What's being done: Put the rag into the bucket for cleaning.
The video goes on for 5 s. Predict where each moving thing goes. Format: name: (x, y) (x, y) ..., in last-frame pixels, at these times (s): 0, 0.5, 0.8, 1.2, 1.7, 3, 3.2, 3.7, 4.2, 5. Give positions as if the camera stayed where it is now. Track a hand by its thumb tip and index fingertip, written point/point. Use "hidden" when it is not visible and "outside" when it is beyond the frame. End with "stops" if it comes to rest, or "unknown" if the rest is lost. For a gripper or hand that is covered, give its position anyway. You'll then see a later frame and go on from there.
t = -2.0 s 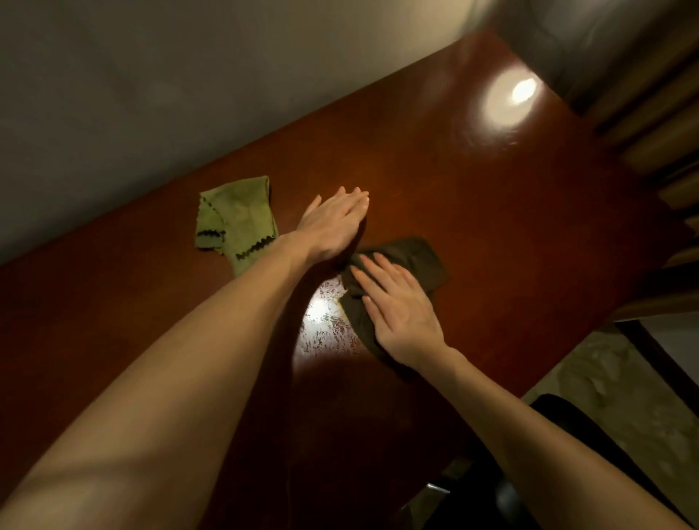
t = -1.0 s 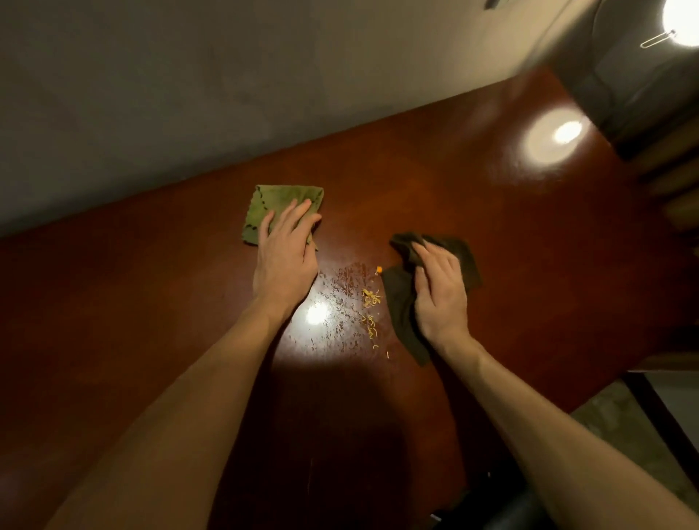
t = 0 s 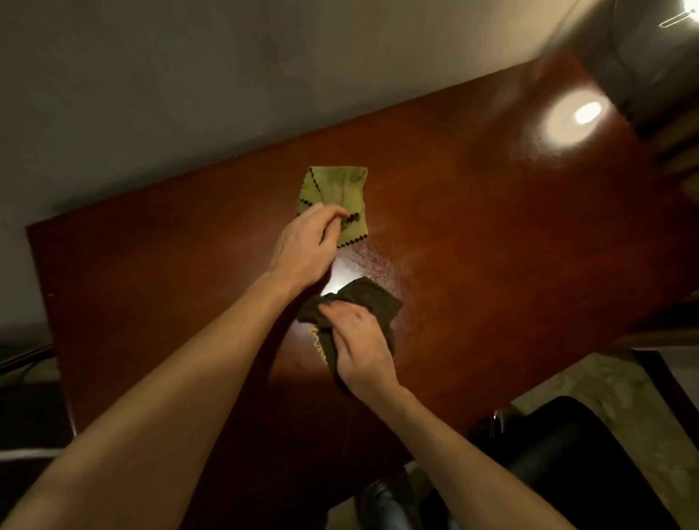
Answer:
dark brown rag: (358, 311) (340, 331) (340, 326) (406, 332) (567, 294) (491, 337) (451, 333) (418, 330) (525, 240) (348, 326)
left hand: (337, 218)/(348, 215) (332, 275)/(330, 282) (333, 277)/(337, 277) (408, 307)/(405, 308) (558, 261)/(568, 254) (487, 259)/(497, 247) (406, 242)/(419, 229) (293, 278)/(300, 247) (317, 239)/(318, 217) (296, 248)/(308, 220)
right hand: (336, 327)/(325, 303) (330, 307)/(326, 297) (346, 329)/(360, 305) (442, 314)/(445, 312) (595, 292)/(599, 285) (475, 341)/(488, 307) (447, 340)/(459, 306) (430, 333)/(438, 304) (542, 237)/(553, 213) (346, 328)/(328, 303)

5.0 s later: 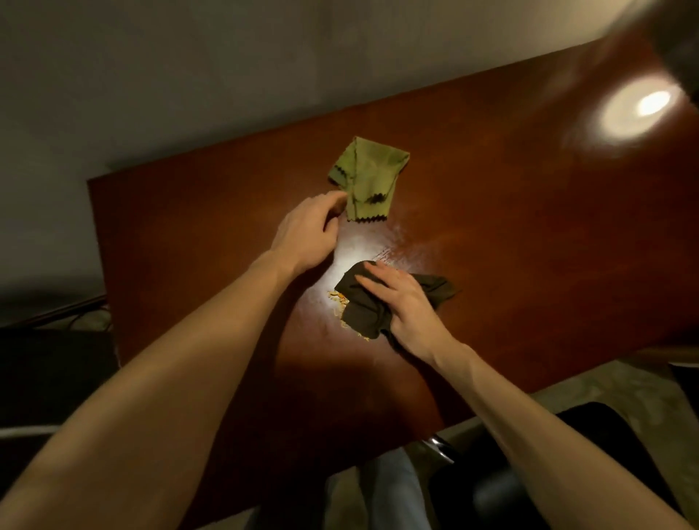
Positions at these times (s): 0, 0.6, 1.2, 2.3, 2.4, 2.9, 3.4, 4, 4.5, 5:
dark brown rag: (377, 299) (402, 359) (496, 326) (248, 387) (246, 389) (198, 444) (285, 380) (318, 342) (495, 296) (357, 290)
left hand: (332, 219)/(346, 192) (271, 303)/(265, 275) (271, 315)/(261, 297) (188, 312)/(220, 309) (176, 316)/(213, 309) (126, 334)/(159, 337) (160, 351)/(181, 350) (299, 320)/(312, 325) (303, 265)/(305, 249) (290, 267)/(300, 263)
right hand: (375, 301)/(359, 275) (394, 367)/(406, 336) (491, 340)/(502, 307) (255, 398)/(249, 365) (253, 400)/(243, 370) (200, 466)/(167, 436) (281, 404)/(242, 372) (332, 345)/(328, 322) (513, 296)/(516, 277) (361, 301)/(363, 276)

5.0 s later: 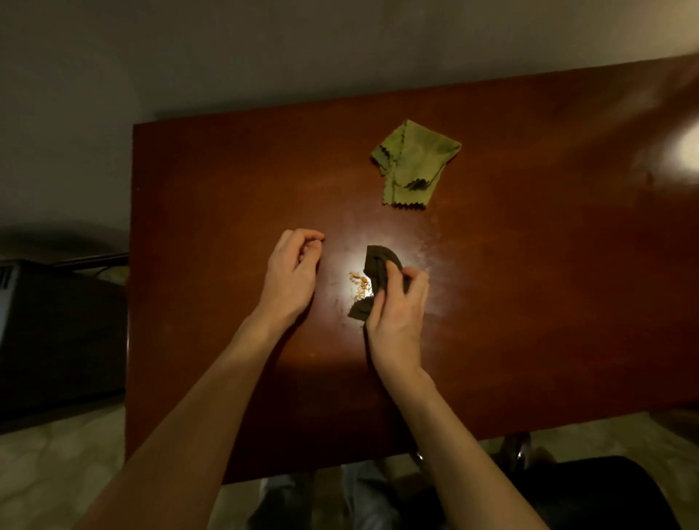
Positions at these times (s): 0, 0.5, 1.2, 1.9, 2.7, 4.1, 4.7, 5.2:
dark brown rag: (380, 279) (372, 213) (330, 221) (357, 181) (371, 226) (361, 246) (346, 274) (348, 297)
left hand: (315, 241)/(325, 240) (361, 191)/(364, 182) (295, 216)/(307, 194) (288, 186)/(309, 163) (316, 231)/(331, 220) (336, 251)/(342, 250) (327, 285)/(344, 292) (334, 317)/(338, 297)
right hand: (382, 291)/(388, 266) (393, 198)/(386, 222) (353, 193)/(376, 201) (441, 187)/(432, 156) (445, 219)/(427, 197) (449, 279)/(424, 248) (416, 310)/(386, 296) (388, 339)/(376, 303)

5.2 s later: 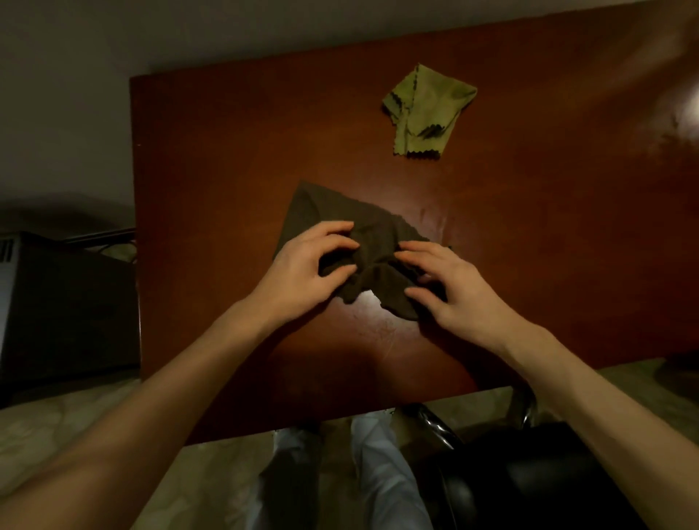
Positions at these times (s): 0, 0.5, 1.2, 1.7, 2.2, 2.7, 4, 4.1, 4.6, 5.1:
dark brown rag: (366, 246) (354, 249) (350, 261) (360, 209) (374, 185) (351, 208) (379, 244) (378, 238) (367, 178) (400, 173)
left hand: (352, 266)/(356, 247) (350, 267)/(343, 245) (318, 249)/(313, 229) (294, 209)/(302, 197) (364, 189)/(362, 185) (335, 195)/(333, 189) (371, 261)/(366, 238) (369, 252)/(364, 236) (360, 181)/(358, 155) (360, 169)/(367, 151)
right hand: (408, 287)/(395, 252) (364, 282)/(358, 242) (369, 280)/(350, 258) (377, 217)/(368, 204) (380, 196)/(376, 160) (362, 211)/(367, 166) (393, 263)/(375, 214) (399, 249)/(379, 216) (377, 186)/(379, 157) (410, 171)/(411, 156)

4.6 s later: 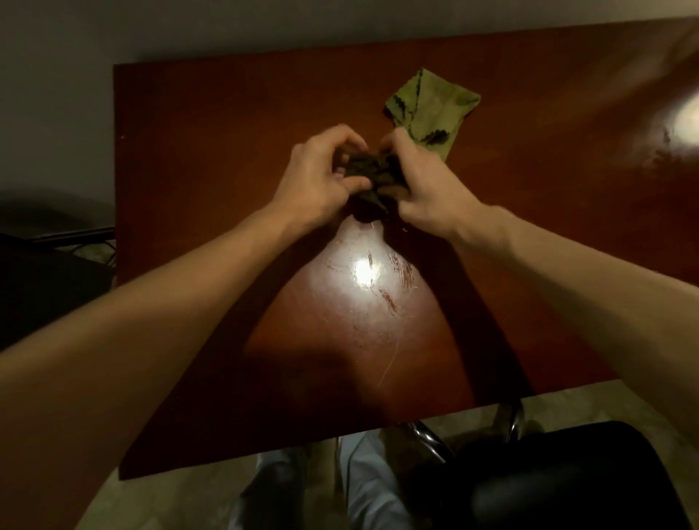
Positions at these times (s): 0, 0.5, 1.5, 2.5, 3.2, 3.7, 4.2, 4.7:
dark brown rag: (374, 181) (407, 178) (405, 214) (327, 236) (460, 216) (406, 283) (428, 167) (341, 235)
left hand: (367, 184)/(365, 157) (367, 172)/(374, 153) (294, 204)/(293, 192) (297, 196)/(298, 197) (306, 202)/(296, 199) (310, 207)/(297, 199) (308, 191)/(300, 205) (300, 177)/(301, 201)
right hand: (384, 190)/(387, 161) (417, 177)/(419, 160) (407, 214)/(409, 201) (328, 248)/(339, 227) (454, 212)/(469, 207) (403, 298)/(419, 278) (416, 165)/(425, 173) (340, 247)/(355, 232)

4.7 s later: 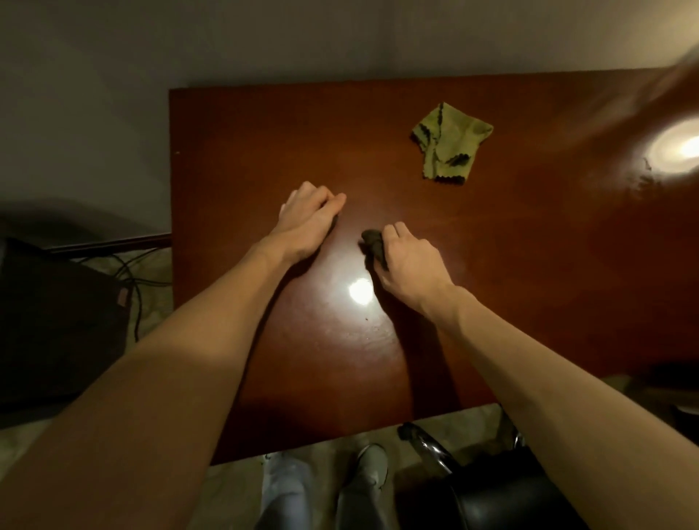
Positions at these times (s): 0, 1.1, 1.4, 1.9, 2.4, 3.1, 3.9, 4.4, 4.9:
dark brown rag: (375, 245) (273, 329) (243, 360) (40, 373) (121, 375) (164, 372) (158, 375) (164, 369) (166, 362)
left hand: (340, 192)/(337, 215) (311, 205)/(318, 220) (232, 262)/(246, 271) (12, 368)/(70, 353) (104, 379)/(111, 377) (154, 381)/(155, 374) (151, 385)/(145, 380) (151, 378)/(149, 373) (149, 372)/(144, 370)
right hand: (374, 255)/(387, 242) (286, 341)/(289, 322) (238, 373)/(252, 357) (15, 391)/(44, 365) (115, 379)/(135, 358) (172, 375)/(179, 368) (165, 383)/(170, 372) (187, 363)/(186, 353) (182, 340)/(183, 339)

